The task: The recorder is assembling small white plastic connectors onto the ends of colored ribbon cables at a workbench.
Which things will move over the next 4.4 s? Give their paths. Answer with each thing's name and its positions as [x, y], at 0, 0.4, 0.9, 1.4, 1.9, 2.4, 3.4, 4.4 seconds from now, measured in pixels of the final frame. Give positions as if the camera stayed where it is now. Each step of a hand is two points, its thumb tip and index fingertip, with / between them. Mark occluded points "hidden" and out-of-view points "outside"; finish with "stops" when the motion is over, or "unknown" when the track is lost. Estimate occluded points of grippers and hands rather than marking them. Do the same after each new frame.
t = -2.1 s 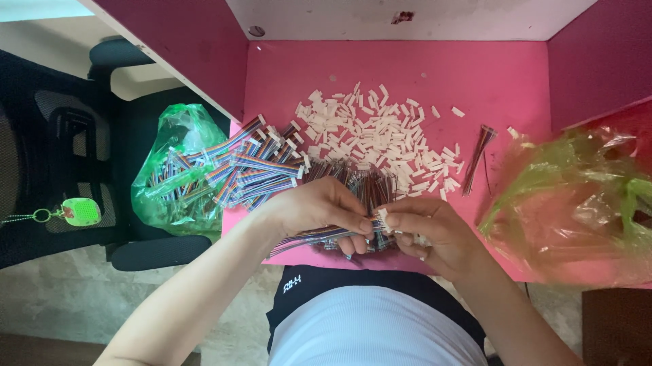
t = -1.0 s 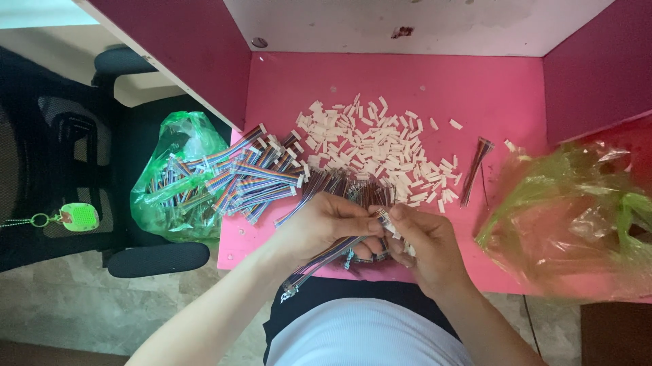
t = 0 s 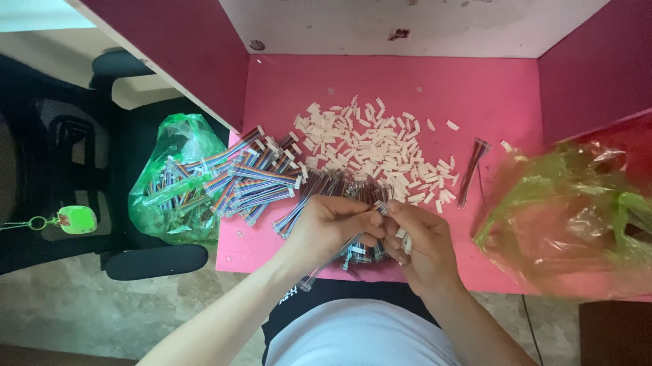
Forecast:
rainbow ribbon cable: [341, 249] [343, 248] [331, 246] [336, 256] [330, 254] [327, 249] [327, 246] [325, 238]
handful of white plastic connectors: [404, 240] [411, 241] [406, 239] [405, 244] [412, 240] [419, 245] [417, 225] [409, 227]
left hand: [376, 218]/[382, 221] [377, 214]/[383, 220] [362, 216]/[369, 223] [372, 241]/[377, 249] [370, 245]/[372, 251] [369, 240]/[369, 248] [373, 234]/[370, 243] [371, 231]/[363, 243]
right hand: [397, 207]/[393, 224] [400, 206]/[390, 210] [401, 215]/[388, 209] [390, 234]/[375, 211] [386, 233]/[371, 225] [395, 229]/[381, 225] [387, 228]/[382, 221] [379, 231]/[375, 227]

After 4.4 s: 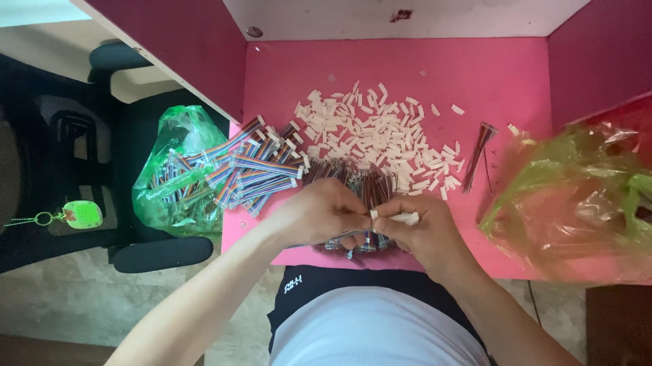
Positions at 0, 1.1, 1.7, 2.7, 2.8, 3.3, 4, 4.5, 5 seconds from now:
rainbow ribbon cable: [321, 232] [323, 217] [267, 157] stops
rainbow ribbon cable: hidden hidden hidden [349, 203] [350, 187] [350, 191] [350, 242] stops
handful of white plastic connectors: [406, 219] [403, 208] [419, 214] [399, 254] [401, 251] [398, 236] [414, 218] stops
left hand: [368, 224]/[361, 236] [353, 206]/[351, 212] [313, 252]/[325, 224] [344, 223]/[347, 214] [356, 230]/[366, 223] [346, 176]/[359, 177] [377, 211]/[383, 216] stops
right hand: [376, 224]/[373, 220] [375, 208]/[370, 208] [406, 185]/[391, 188] [373, 230]/[377, 241] [374, 233]/[373, 241] [369, 239]/[372, 248] [397, 183]/[406, 215] stops

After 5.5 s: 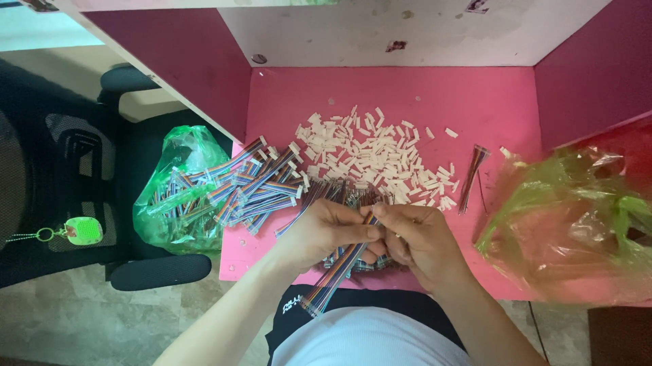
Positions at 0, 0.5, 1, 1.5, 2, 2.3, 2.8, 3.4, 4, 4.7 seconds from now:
rainbow ribbon cable: [343, 262] [343, 256] [334, 256] [337, 262] [334, 265] [324, 260] [320, 255] [322, 248] [320, 249] [328, 227]
handful of white plastic connectors: [404, 242] [406, 236] [403, 232] [402, 252] [408, 250] [416, 251] [420, 250] [412, 226] [407, 230] [407, 224]
left hand: [376, 230]/[380, 240] [372, 221]/[380, 226] [363, 225]/[371, 230] [366, 237]/[375, 239] [368, 246]/[376, 252] [362, 244]/[367, 251] [362, 242]/[364, 249] [364, 239]/[360, 247] [361, 236]/[360, 250] [361, 232]/[349, 237]
right hand: [385, 207]/[368, 217] [390, 202]/[373, 212] [400, 205]/[381, 202] [384, 220]/[378, 220] [384, 236]/[372, 226] [391, 233]/[381, 229] [391, 233]/[380, 228] [385, 229]/[379, 227] [376, 234]/[373, 230] [384, 220]/[376, 218]

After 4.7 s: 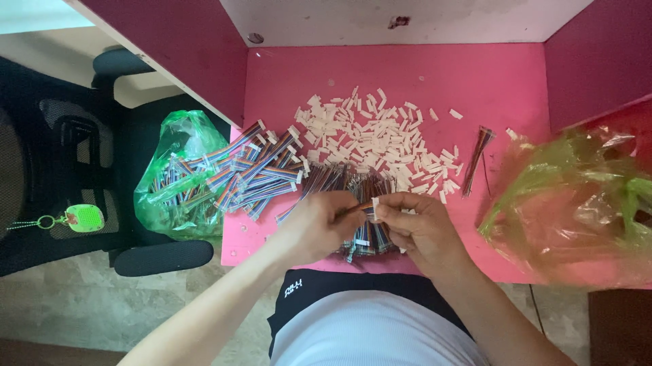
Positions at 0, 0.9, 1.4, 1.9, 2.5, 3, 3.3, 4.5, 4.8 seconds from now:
rainbow ribbon cable: [328, 216] [269, 173] stops
rainbow ribbon cable: hidden hidden [342, 211] [353, 184] [352, 244] [350, 244] [349, 247] [343, 251] [339, 248]
handful of white plastic connectors: [409, 212] [432, 209] [372, 241] [392, 236] [412, 220] [413, 222] [411, 225] [405, 230] [406, 231]
left hand: [361, 221]/[349, 226] [313, 246]/[319, 224] [344, 239]/[339, 229] [357, 211]/[369, 210] [379, 216]/[383, 222] [376, 216]/[382, 221] [375, 218]/[381, 223] [372, 214]/[379, 224] [372, 209]/[378, 220]
right hand: [385, 209]/[377, 206] [420, 182]/[407, 180] [355, 217]/[356, 235] [362, 242]/[358, 242] [394, 185]/[408, 217] [390, 188]/[399, 211] [391, 187]/[402, 215] [389, 187]/[390, 217] [390, 185]/[392, 220]

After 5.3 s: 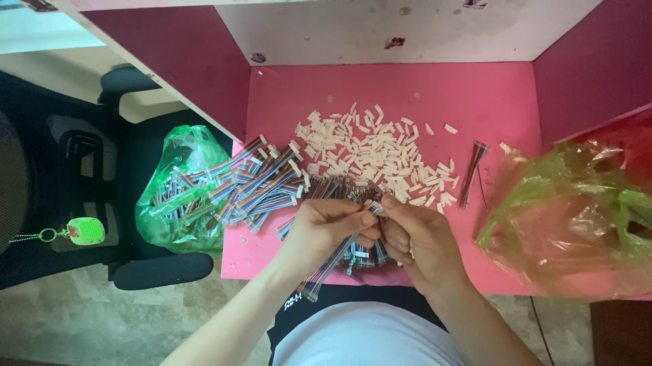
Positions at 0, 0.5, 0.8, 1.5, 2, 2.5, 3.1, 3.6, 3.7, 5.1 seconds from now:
rainbow ribbon cable: [338, 252] [342, 255] [336, 265] [330, 260] [317, 254] [316, 252] [319, 248] [320, 247] [321, 247] [325, 218]
handful of white plastic connectors: [409, 242] [405, 239] [402, 232] [407, 248] [413, 250] [414, 249] [419, 248] [408, 225] [410, 226] [415, 240]
left hand: [367, 217]/[373, 222] [369, 221]/[378, 228] [368, 235]/[376, 243] [366, 240]/[374, 246] [360, 244]/[361, 254] [361, 240]/[361, 251] [363, 236]/[361, 247] [364, 235]/[359, 243] [363, 231]/[363, 244] [363, 233]/[361, 221]
right hand: [393, 200]/[385, 221] [399, 196]/[375, 215] [401, 212]/[380, 211] [387, 235]/[370, 228] [389, 230]/[372, 227] [388, 229]/[372, 224] [389, 229]/[377, 224] [376, 230]/[372, 228] [379, 226]/[375, 223] [390, 213]/[384, 211]

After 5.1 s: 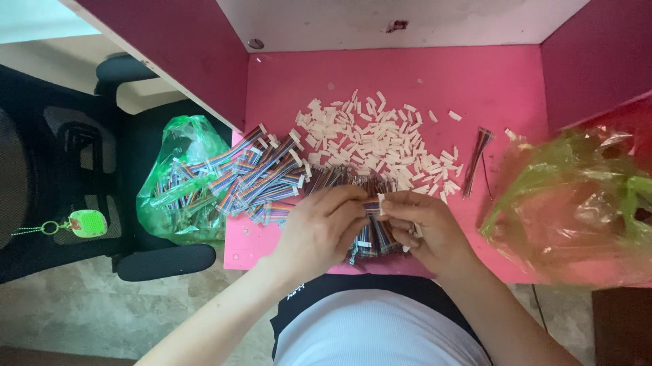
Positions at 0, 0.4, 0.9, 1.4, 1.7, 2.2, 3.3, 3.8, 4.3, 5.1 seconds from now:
rainbow ribbon cable: [322, 209] [323, 212] [265, 177] stops
rainbow ribbon cable: hidden hidden hidden [345, 202] [355, 203] [354, 183] [347, 244] [347, 248] [339, 246] [338, 255]
handful of white plastic connectors: [415, 231] [405, 234] [426, 214] [379, 243] [391, 244] [396, 239] hidden hidden hidden [414, 243]
left hand: [362, 224]/[360, 212] [358, 219]/[359, 212] [332, 239]/[332, 214] [330, 234]/[346, 223] [338, 247]/[344, 232] [361, 221]/[372, 221] [371, 216]/[377, 221] [375, 221]/[380, 230] [371, 208]/[378, 216] [374, 232]/[382, 239]
right hand: [389, 204]/[383, 201] [383, 202]/[377, 204] [416, 178]/[400, 187] [359, 211]/[341, 239] [372, 207]/[361, 232] [368, 240]/[369, 246] [391, 187]/[394, 215] [392, 192]/[391, 220] [391, 187]/[395, 220] [393, 212]/[376, 215]

